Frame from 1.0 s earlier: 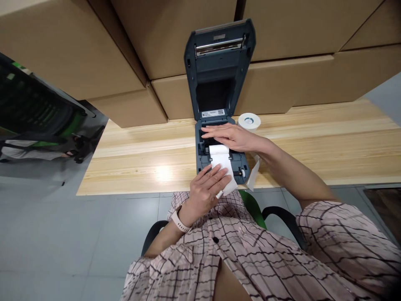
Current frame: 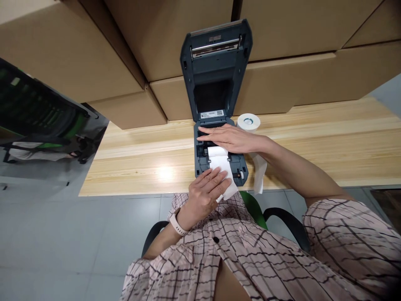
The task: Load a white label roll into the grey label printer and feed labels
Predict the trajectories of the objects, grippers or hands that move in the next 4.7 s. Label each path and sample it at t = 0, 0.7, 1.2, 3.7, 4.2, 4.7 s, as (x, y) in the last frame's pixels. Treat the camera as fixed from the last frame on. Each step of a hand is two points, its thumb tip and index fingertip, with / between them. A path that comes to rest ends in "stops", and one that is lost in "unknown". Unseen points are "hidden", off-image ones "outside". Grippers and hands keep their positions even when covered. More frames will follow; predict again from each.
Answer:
grey label printer: (214, 122) (214, 123) (218, 147) (215, 130) (213, 123) (213, 123)
small narrow white paper roll: (217, 152) (218, 153) (226, 189) (217, 152) stops
left hand: (217, 187)/(234, 180) (226, 199)/(236, 189) (226, 207)/(232, 201) (229, 190)/(229, 194) unknown
right hand: (213, 140)/(196, 140) outside/(223, 31) (238, 171)/(225, 147) (252, 102)/(241, 40) (231, 12)/outside (213, 148)/(208, 152)

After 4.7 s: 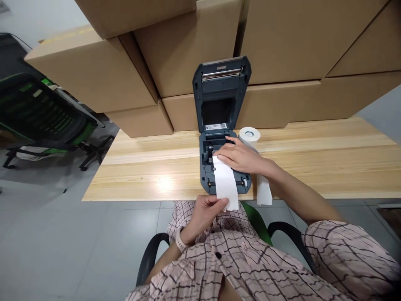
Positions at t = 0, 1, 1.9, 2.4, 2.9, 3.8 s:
grey label printer: (218, 134) hidden (218, 134) (218, 134) (210, 135) (210, 136)
small narrow white paper roll: (221, 161) (315, 162) (275, 159) stops
right hand: (217, 156)/(213, 160) (318, 162)/(315, 136) (282, 162)/(276, 145) (243, 177)/(255, 157) (229, 168)/(235, 154) (248, 146)/(239, 134)

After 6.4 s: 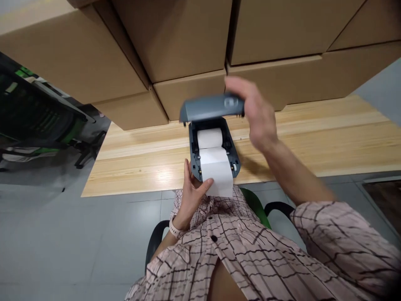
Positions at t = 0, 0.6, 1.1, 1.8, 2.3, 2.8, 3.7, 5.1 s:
grey label printer: (211, 132) (212, 145) (213, 144) (212, 144) (213, 145) (215, 136) (208, 123) (208, 122)
large wide white label roll: (210, 139) (220, 189) (220, 189) (220, 190) (221, 192) (221, 192) (221, 192) (240, 125)
left hand: (212, 180)/(184, 157) (203, 160)/(184, 144) (202, 170)/(184, 153) (208, 189)/(204, 203) (205, 175)/(188, 155) (181, 160)/(184, 137) (195, 147)/(193, 139) (194, 148)/(198, 143)
right hand: (246, 103)/(223, 85) (229, 161)/(238, 137) (229, 162)/(237, 136) (222, 166)/(216, 154) (240, 167)/(239, 144) unknown

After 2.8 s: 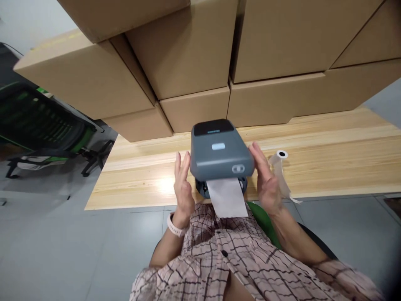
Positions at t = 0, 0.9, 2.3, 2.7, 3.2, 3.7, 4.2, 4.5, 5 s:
grey label printer: (219, 153) (212, 137) stops
small narrow white paper roll: (281, 158) (281, 158) (281, 158) (279, 159) (247, 163) (214, 167) stops
large wide white label roll: (227, 196) (227, 196) (244, 140) stops
left hand: (185, 178)/(188, 153) (199, 161)/(197, 152) (198, 162)/(203, 156) (198, 162)/(203, 156) (199, 163)/(204, 156) (199, 163)/(203, 154) (199, 163)/(202, 152) (199, 163)/(201, 151) (204, 160)/(195, 139)

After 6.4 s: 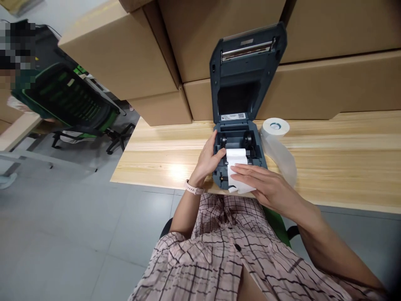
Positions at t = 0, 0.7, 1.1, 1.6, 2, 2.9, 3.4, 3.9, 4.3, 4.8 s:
grey label printer: (235, 125) (233, 125) (233, 126) (245, 141) (242, 152) (240, 152) (239, 150) (244, 142) (237, 126) (236, 124)
small narrow white paper roll: (236, 155) (236, 154) (235, 156) (241, 157) (247, 197) (247, 198) (246, 194) (237, 155) stops
left hand: (225, 148)/(219, 128) (229, 150)/(217, 131) (238, 180)/(206, 151) (239, 188)/(203, 156) (232, 170)/(201, 144) (245, 195)/(255, 207) (249, 193)/(238, 208) (248, 193)/(237, 208) (248, 193)/(236, 209) (247, 196)/(241, 211)
right hand: (252, 181)/(229, 178) (240, 204)/(228, 182) (311, 37)/(296, 21) (280, 127)/(255, 123) (254, 175)/(243, 164) (256, 173)/(243, 160) (239, 176)/(236, 165) (280, 158)/(278, 94) (271, 41)/outside (236, 149)/(238, 153)

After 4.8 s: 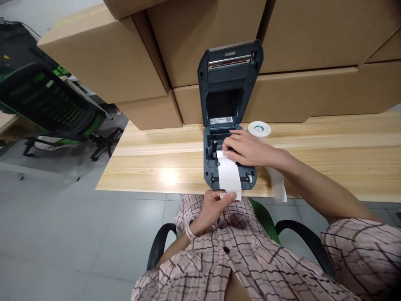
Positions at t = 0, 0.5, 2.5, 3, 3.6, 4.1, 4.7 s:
small narrow white paper roll: (226, 156) (226, 153) (279, 155) stops
large wide white label roll: (259, 132) (259, 132) (278, 122) (226, 141) (224, 149) stops
left hand: (237, 196)/(233, 210) (215, 148)/(206, 133) (208, 154)/(206, 131) stops
right hand: (225, 151)/(227, 156) (221, 153)/(223, 157) (273, 130)/(253, 113) (225, 152)/(219, 139) (220, 158)/(214, 145) (227, 186)/(216, 175) (227, 193)/(217, 179)

